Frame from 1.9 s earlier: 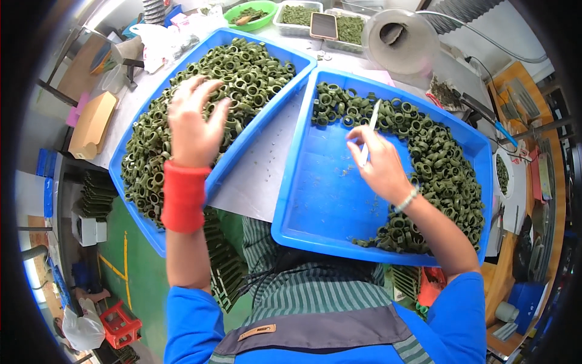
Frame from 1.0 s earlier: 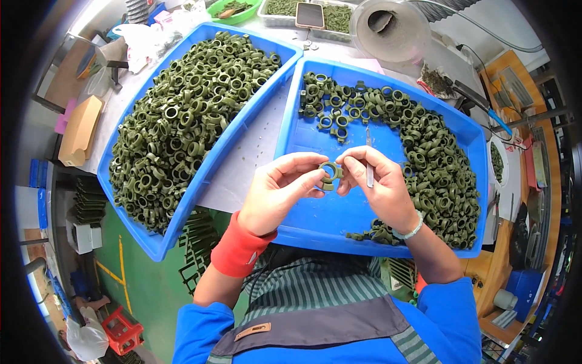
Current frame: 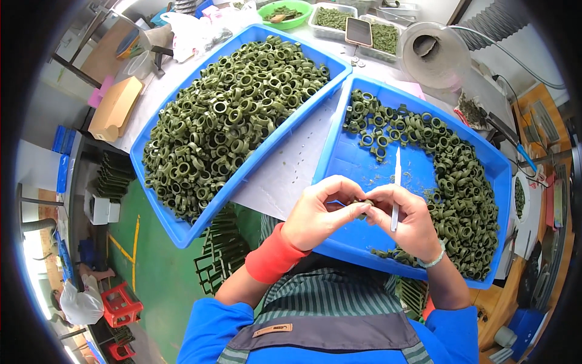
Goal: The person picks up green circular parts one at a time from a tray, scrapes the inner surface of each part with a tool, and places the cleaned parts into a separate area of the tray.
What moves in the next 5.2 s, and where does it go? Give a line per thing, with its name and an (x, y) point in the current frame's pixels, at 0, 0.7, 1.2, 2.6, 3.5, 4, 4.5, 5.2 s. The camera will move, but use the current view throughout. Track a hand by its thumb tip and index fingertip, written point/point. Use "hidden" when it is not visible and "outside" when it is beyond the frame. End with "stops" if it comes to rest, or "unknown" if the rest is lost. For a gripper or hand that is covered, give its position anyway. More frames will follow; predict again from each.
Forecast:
metal scalpel: (397, 188) (400, 191) (407, 181) (401, 186) (397, 188) (396, 186) (393, 185) (405, 166)
green plastic ring: (364, 207) (366, 203) (367, 194) (366, 194) (366, 195) (367, 195) (353, 187) (334, 193)
green plastic ring: (380, 152) (380, 152) (380, 152) (380, 152) (380, 152) (380, 152) (380, 152) (367, 180)
left hand: (362, 208)/(363, 198) (350, 193)/(356, 186) (350, 199)/(355, 187) (351, 203)/(355, 199) (352, 204)/(359, 202) (352, 204)/(360, 201) (345, 195)/(350, 180) (356, 194)/(357, 175)
right hand: (370, 213)/(370, 197) (385, 190)/(373, 190) (377, 198)/(376, 187) (373, 203)/(375, 187) (375, 203)/(378, 189) (377, 202)/(376, 187) (372, 195)/(371, 183) (373, 192)/(383, 181)

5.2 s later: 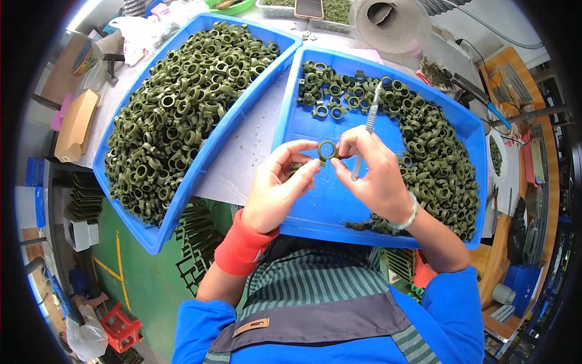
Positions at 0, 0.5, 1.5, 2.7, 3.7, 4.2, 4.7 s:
metal scalpel: (367, 130) (364, 147) (375, 168) (353, 148) (361, 154) (350, 110) (359, 153)
green plastic ring: (294, 169) (301, 174) (287, 173) (300, 172) (283, 168) (288, 180) hidden
green plastic ring: (327, 151) (326, 162) (315, 151) (335, 162) (315, 157) (304, 170) hidden
green plastic ring: (336, 113) (336, 113) (336, 113) (336, 113) (336, 113) (337, 112) (325, 167)
left hand: (317, 167)/(317, 148) (315, 170)/(319, 155) (312, 168)/(310, 138) (324, 177)/(322, 157) (302, 165)/(303, 148) (281, 150)/(296, 143) (313, 162)/(321, 155)
right hand: (337, 162)/(344, 149) (340, 170)/(338, 155) (364, 164)/(360, 159) (342, 164)/(340, 150) (349, 148)/(345, 150) (342, 111)/(345, 108) (333, 174)/(339, 159)

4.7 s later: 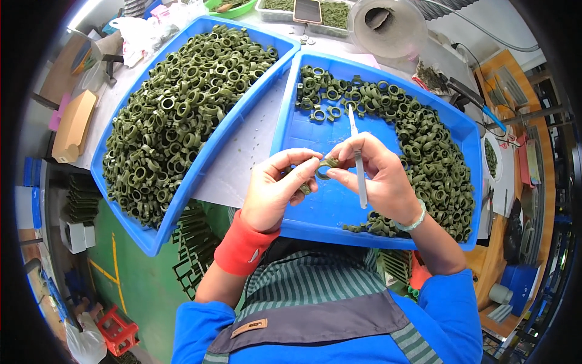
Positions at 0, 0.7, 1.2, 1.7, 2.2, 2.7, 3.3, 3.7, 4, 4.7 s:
metal scalpel: (357, 157) (360, 164) (358, 163) (369, 157) (364, 160) (330, 123) (382, 148) (381, 153) (382, 167) (376, 192)
green plastic ring: (326, 169) (329, 164) (328, 170) (333, 167) (266, 89) hidden hidden hidden hidden hidden
green plastic ring: (318, 116) (318, 116) (318, 116) (318, 116) (318, 116) (319, 122) (314, 157) (324, 175) (321, 164) (324, 152)
left hand: (312, 165)/(320, 158) (315, 167)/(320, 158) (319, 173)/(323, 161) (316, 177)/(319, 163) (256, 95)/(257, 80) (276, 126)/(279, 110) (303, 153)/(303, 146) (314, 164)/(315, 159) (307, 158)/(309, 150) (308, 152)/(308, 149)
right hand: (332, 177)/(338, 163) (343, 172)/(349, 170) (337, 180)/(341, 161) (344, 172)/(354, 153) (344, 163)/(352, 156) (320, 130)/(326, 117) (373, 146)/(356, 143) (368, 154)/(355, 155) (361, 164)/(355, 164) (343, 179)/(344, 158)

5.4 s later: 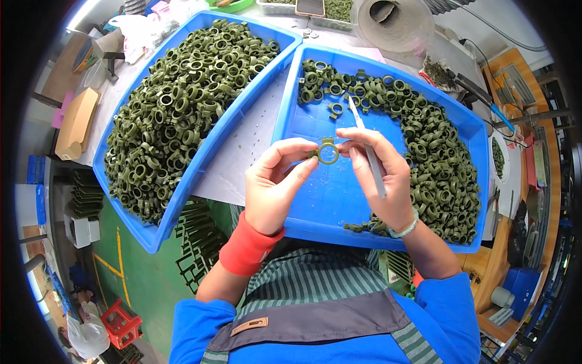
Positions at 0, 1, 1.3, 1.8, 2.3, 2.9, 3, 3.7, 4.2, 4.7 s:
metal scalpel: (367, 147) (357, 101) (349, 123) (362, 155) (372, 153) (385, 142) (383, 144) (354, 207) (360, 156) (352, 162)
green plastic ring: (327, 153) (292, 154) (284, 176) (293, 171) (299, 193) (288, 176) (289, 178) (279, 172) (283, 176) (294, 181)
green plastic ring: (336, 109) (339, 109) (314, 128) (325, 160) (331, 158) (326, 177) (327, 180) (316, 156) (321, 159) (328, 164)
left hand: (312, 164)/(312, 145) (282, 145)/(291, 129) (291, 151)/(302, 138) (316, 163)/(317, 159) (318, 165)/(323, 157) (316, 169)/(325, 165) (317, 171)/(327, 167) (305, 153)/(309, 144) (309, 158)/(314, 149) (316, 163)/(322, 151)
right hand: (351, 154)/(346, 137) (332, 116)/(346, 104) (319, 144)/(327, 126) (334, 173)/(331, 147) (348, 155)/(341, 147) (381, 140)/(366, 144) (378, 142)/(364, 147) (325, 206)/(333, 183) (340, 160)/(344, 141) (333, 172)/(329, 156)

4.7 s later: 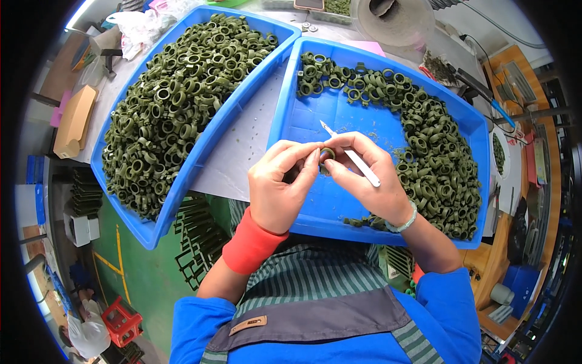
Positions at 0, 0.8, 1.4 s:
metal scalpel: (351, 155) (358, 147) (363, 140)
right hand: (331, 165)/(327, 149) (339, 157)/(336, 145) (339, 157)/(341, 133)

